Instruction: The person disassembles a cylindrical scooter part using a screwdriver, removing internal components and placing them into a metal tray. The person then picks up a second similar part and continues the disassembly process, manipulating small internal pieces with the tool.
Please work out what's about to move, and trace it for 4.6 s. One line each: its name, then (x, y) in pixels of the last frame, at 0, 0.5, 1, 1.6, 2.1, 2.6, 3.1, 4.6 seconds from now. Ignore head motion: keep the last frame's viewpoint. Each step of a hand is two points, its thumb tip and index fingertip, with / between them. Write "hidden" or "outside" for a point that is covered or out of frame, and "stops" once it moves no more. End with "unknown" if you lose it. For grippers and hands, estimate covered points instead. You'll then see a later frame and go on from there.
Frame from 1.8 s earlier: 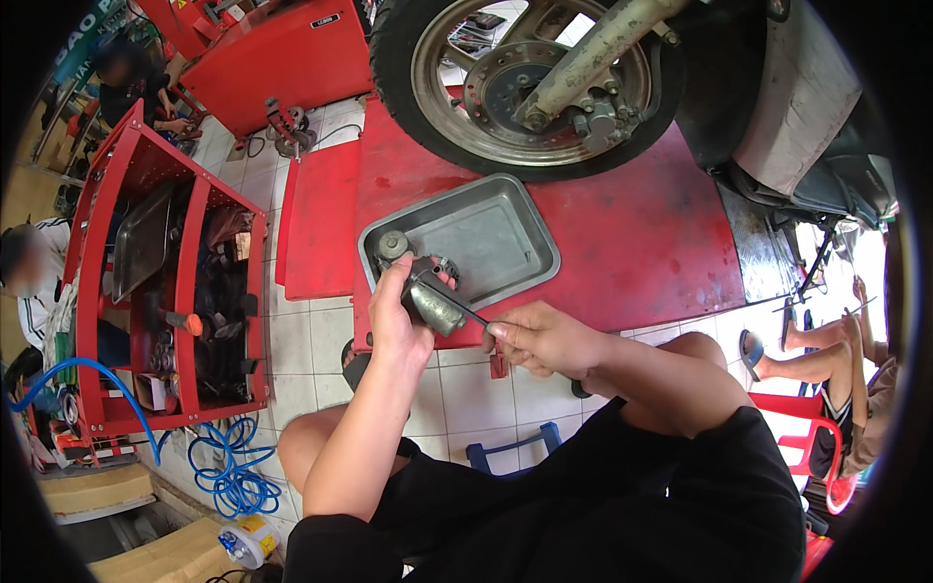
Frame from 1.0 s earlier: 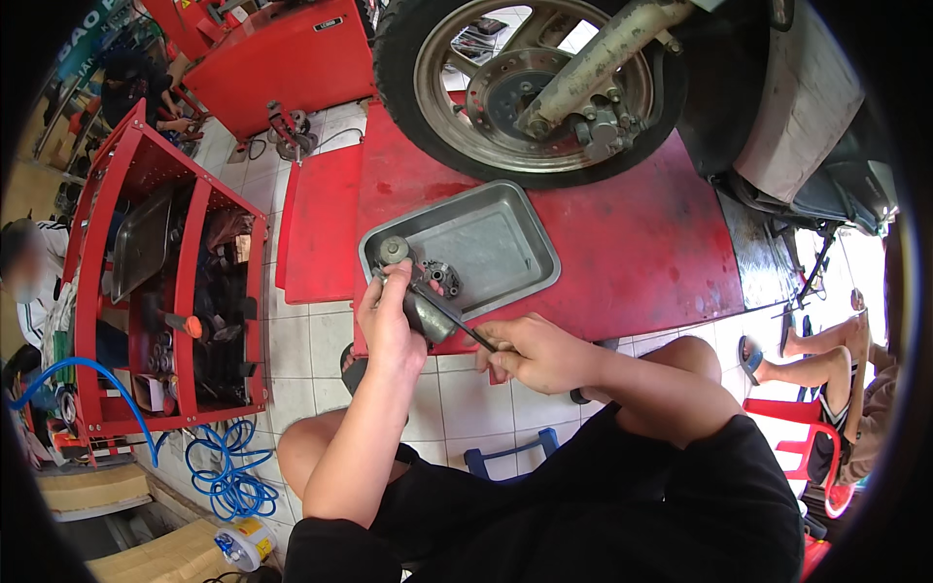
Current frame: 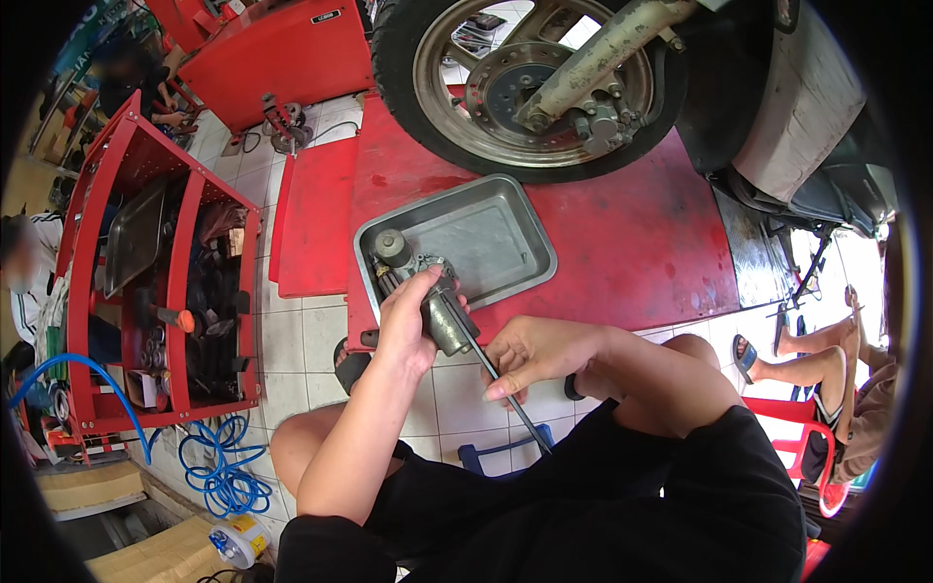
long black screwdriver: (497, 376) (497, 376) (493, 373) (497, 379) (498, 371) (497, 370) (493, 367) (512, 352)
right hand: (499, 405)/(475, 385) (495, 400)/(472, 387) (494, 399)/(474, 384) (496, 402)/(483, 388) (494, 397)/(479, 381) (492, 395)/(480, 382) (490, 392)/(478, 382) (498, 366)/(491, 357)

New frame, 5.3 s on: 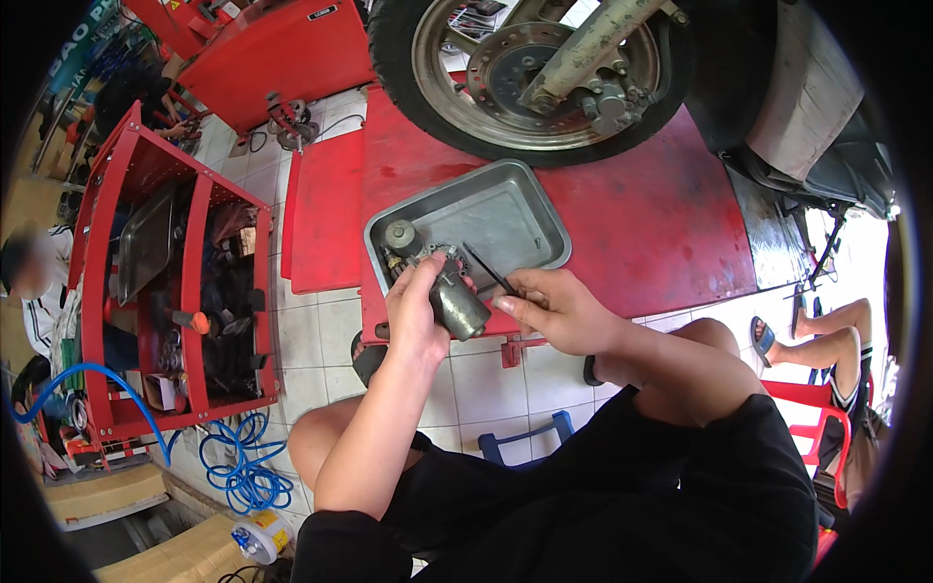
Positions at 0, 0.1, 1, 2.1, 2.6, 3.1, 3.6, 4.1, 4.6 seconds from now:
cylindrical metal starter motor: (453, 300) (460, 303) (434, 293) (427, 292) (431, 294) (442, 295) (449, 296) stops
long black screwdriver: (512, 291) (522, 294) (515, 307) (498, 324) (505, 321) (506, 333) (516, 344) (514, 360) (518, 362)
left hand: (438, 253)/(443, 257) (447, 256)/(449, 258) (407, 244)/(418, 250) (394, 242)/(407, 248) (404, 244)/(416, 245) (418, 247)/(426, 250) (434, 249)/(438, 254) (428, 263)/(438, 263) (431, 257)/(441, 261)
right hand: (503, 308)/(501, 309) (504, 298)/(502, 290) (509, 312)/(494, 325) (508, 327)/(491, 350) (510, 328)/(501, 344) (517, 338)/(502, 343) (520, 370)/(515, 357) (506, 383)/(502, 371) (508, 378)/(495, 362)

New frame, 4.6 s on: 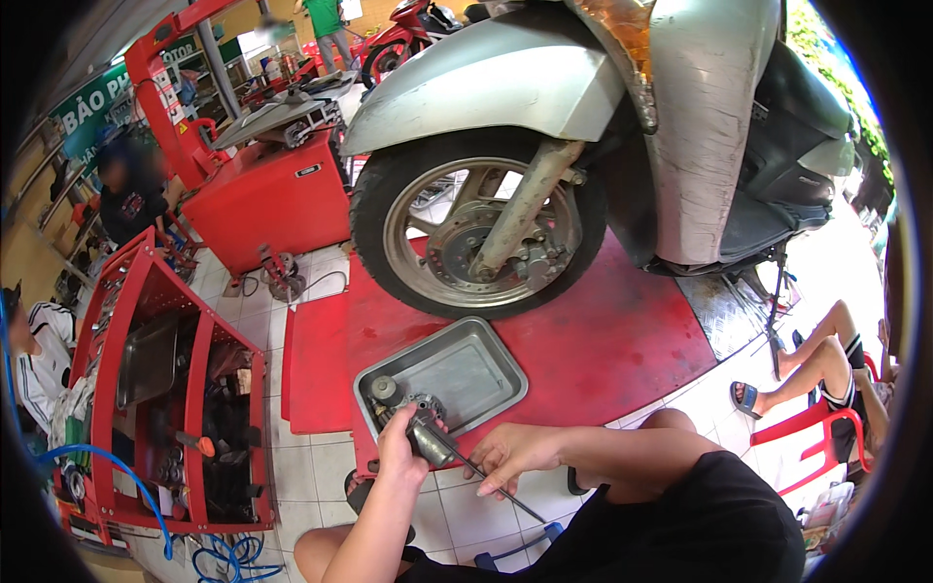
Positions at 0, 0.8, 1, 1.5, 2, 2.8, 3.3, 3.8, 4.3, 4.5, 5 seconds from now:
cylindrical metal starter motor: (430, 439) (432, 440) (432, 438) (442, 431) (426, 429) (455, 442) (450, 442) (406, 428) (405, 426) (406, 425) (433, 425)
long black screwdriver: (488, 480) (489, 474) (486, 473) (502, 460) (486, 452) (480, 410) (479, 415) (504, 378) (510, 365) (511, 358) (485, 420)
left hand: (411, 404)/(419, 407) (414, 405)/(421, 407) (416, 403)/(423, 405) (423, 396)/(424, 400) (402, 393)/(408, 399) (444, 402)/(442, 409) (436, 404)/(434, 408) (373, 391)/(384, 391) (371, 390)/(381, 391) (372, 390)/(385, 392) (403, 392)/(413, 396)
right hand: (480, 492)/(470, 483) (486, 488)/(468, 478) (483, 484)/(467, 479) (495, 473)/(480, 462) (484, 467)/(468, 455) (461, 434)/(468, 419) (458, 434)/(467, 425) (510, 393)/(518, 383) (517, 377)/(526, 367) (516, 372)/(527, 363) (459, 442)/(468, 423)

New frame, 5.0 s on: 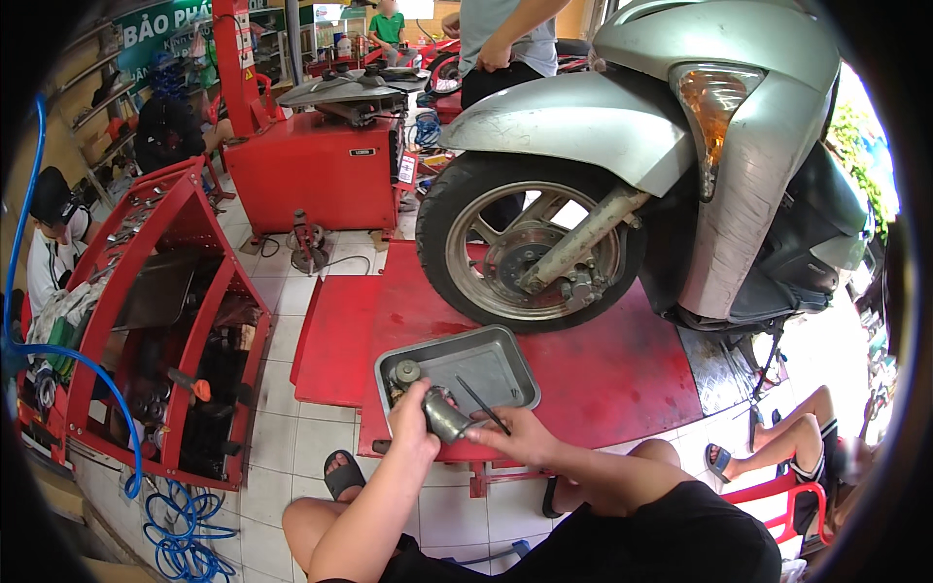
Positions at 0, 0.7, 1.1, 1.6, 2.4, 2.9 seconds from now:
cylindrical metal starter motor: (445, 417) (463, 412) (466, 410) (418, 395) (419, 408) (430, 411)
long black screwdriver: (497, 420) (498, 411) (494, 413) (504, 419) (478, 432) (485, 434)
left hand: (423, 379)/(430, 386) (432, 374)/(451, 382) (435, 375)/(460, 373) (380, 360)/(398, 365) (392, 364)/(409, 372) (408, 366)/(415, 372)
right hand: (473, 435)/(478, 421) (483, 416)/(481, 391) (487, 408)/(480, 388) (503, 408)/(499, 420) (493, 436)/(482, 453) (498, 438)/(490, 455)

